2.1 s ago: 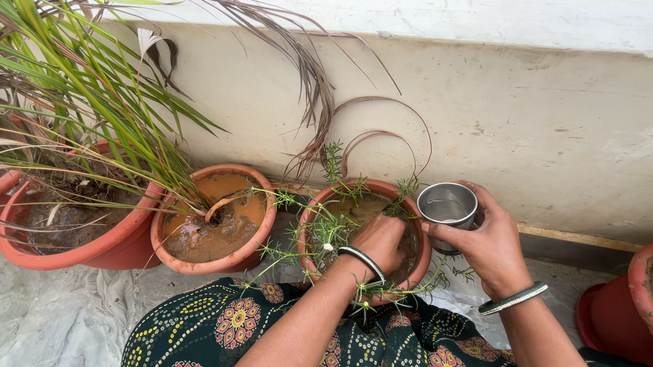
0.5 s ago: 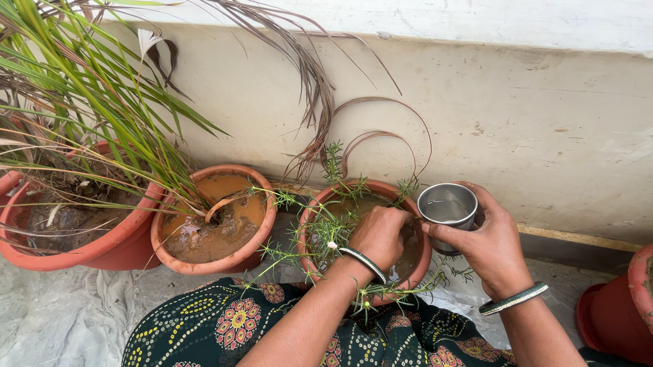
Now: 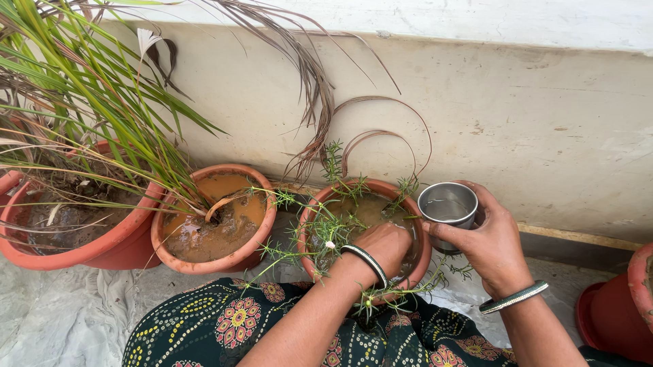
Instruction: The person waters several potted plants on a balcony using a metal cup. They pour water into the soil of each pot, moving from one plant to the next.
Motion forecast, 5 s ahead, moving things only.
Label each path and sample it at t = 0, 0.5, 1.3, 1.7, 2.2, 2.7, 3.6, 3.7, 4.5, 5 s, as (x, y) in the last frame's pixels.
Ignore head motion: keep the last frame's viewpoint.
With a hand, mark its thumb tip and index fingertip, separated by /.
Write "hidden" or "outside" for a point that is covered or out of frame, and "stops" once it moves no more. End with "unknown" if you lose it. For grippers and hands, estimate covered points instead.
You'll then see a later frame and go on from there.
left hand: (392, 259)/(399, 254) (399, 261)/(402, 255) (407, 254)/(402, 242) (403, 239)/(398, 227) (398, 230)/(407, 226) (391, 234)/(407, 225) (394, 248)/(393, 243) (383, 234)/(394, 226) (342, 209)/(343, 208) (356, 207)/(363, 203)

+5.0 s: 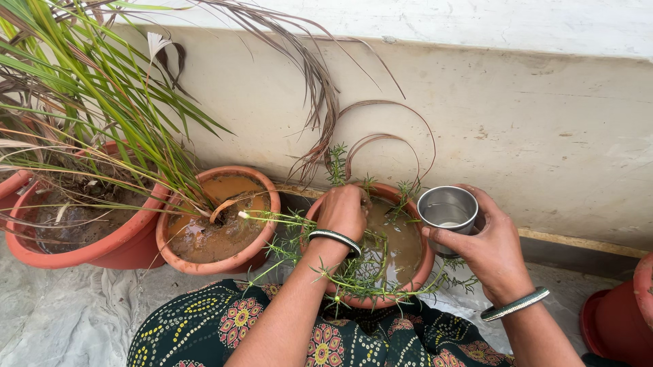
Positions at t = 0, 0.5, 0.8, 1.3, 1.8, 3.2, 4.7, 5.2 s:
left hand: (360, 210)/(367, 206) (359, 217)/(368, 205) (363, 221)/(353, 215) (370, 208)/(380, 198) (370, 220)/(379, 207) (343, 223)/(344, 214) (358, 219)/(369, 207) (344, 221)/(347, 213)

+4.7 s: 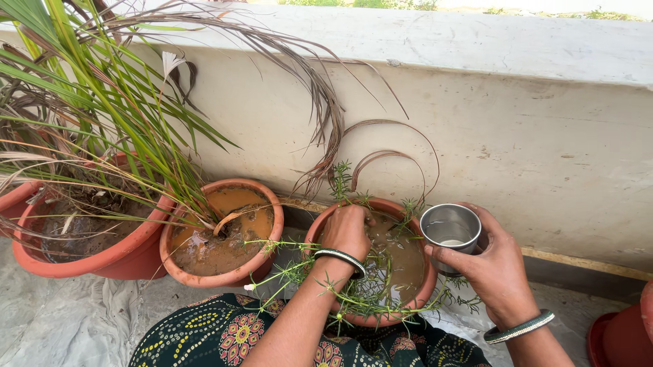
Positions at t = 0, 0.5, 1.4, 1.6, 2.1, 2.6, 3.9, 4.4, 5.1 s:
left hand: (360, 234)/(370, 222) (346, 236)/(348, 228) (363, 236)/(368, 230) (381, 238)/(384, 228) (393, 236)/(401, 231) (392, 242)/(411, 236) (378, 254)/(379, 250) (372, 252)/(373, 244) (378, 247)/(385, 242)

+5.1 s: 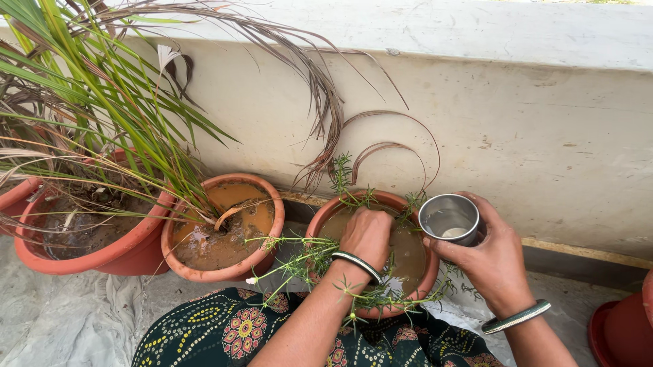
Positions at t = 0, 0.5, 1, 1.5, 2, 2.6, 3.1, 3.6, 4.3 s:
stainless steel cup: (451, 221) (433, 228) (460, 221) (562, 221) outside outside outside outside outside
left hand: (378, 237)/(384, 232) (399, 257)/(403, 243) (395, 237)/(410, 231) (490, 225)/(495, 220) outside outside outside outside outside
right hand: (429, 241)/(453, 200) (426, 258)/(439, 202) (435, 239)/(466, 199) (533, 235)/(557, 193) outside outside outside outside outside

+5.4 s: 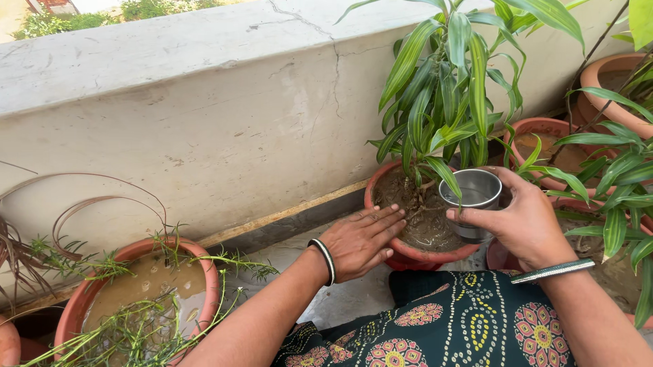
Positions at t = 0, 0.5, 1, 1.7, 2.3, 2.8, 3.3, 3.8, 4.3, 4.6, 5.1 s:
stainless steel cup: (471, 198) (466, 200) (466, 192) (459, 173) (459, 172) (462, 173) (462, 173) (468, 173) (466, 179) stops
left hand: (390, 252)/(400, 220) (389, 213)/(379, 189) (399, 212)/(395, 211) (417, 184)/(414, 182) (416, 182)/(414, 179) (414, 183)/(414, 181) (415, 180)/(413, 178) (417, 182)/(413, 180) (386, 197)/(383, 192) (389, 198)/(393, 195) (399, 224)/(401, 216)
right hand: (454, 216)/(468, 175) (448, 220)/(463, 178) (447, 213)/(472, 171) (446, 200)/(472, 150) (446, 198)/(474, 148) (444, 197)/(475, 149) (445, 199)/(475, 152) (448, 197)/(478, 153) (447, 204)/(483, 155) (446, 206)/(484, 156) (444, 204)/(478, 159)

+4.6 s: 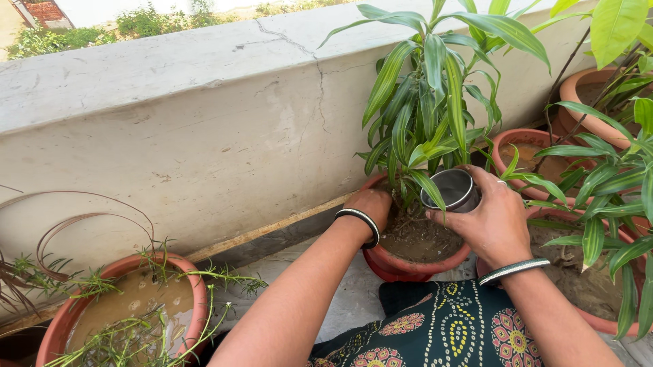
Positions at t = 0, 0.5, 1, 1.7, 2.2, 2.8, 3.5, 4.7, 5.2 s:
stainless steel cup: (450, 192) (448, 190) (450, 191) (451, 191) (457, 180) (448, 171) (453, 172) (461, 189) (468, 196)
left hand: (378, 209)/(382, 206) (387, 235)/(390, 227) (393, 211)/(392, 208) (389, 214)/(387, 208) (391, 200)/(393, 185) (397, 188)/(402, 185) (399, 188)/(402, 184) (407, 246)/(411, 239) (449, 255)/(457, 249)
right hand: (431, 218)/(467, 168) (429, 216)/(462, 171) (432, 217)/(465, 173) (433, 216)/(465, 171) (438, 198)/(468, 158) (430, 198)/(454, 151) (434, 193)/(457, 157) (445, 209)/(474, 169) (449, 214)/(480, 174)

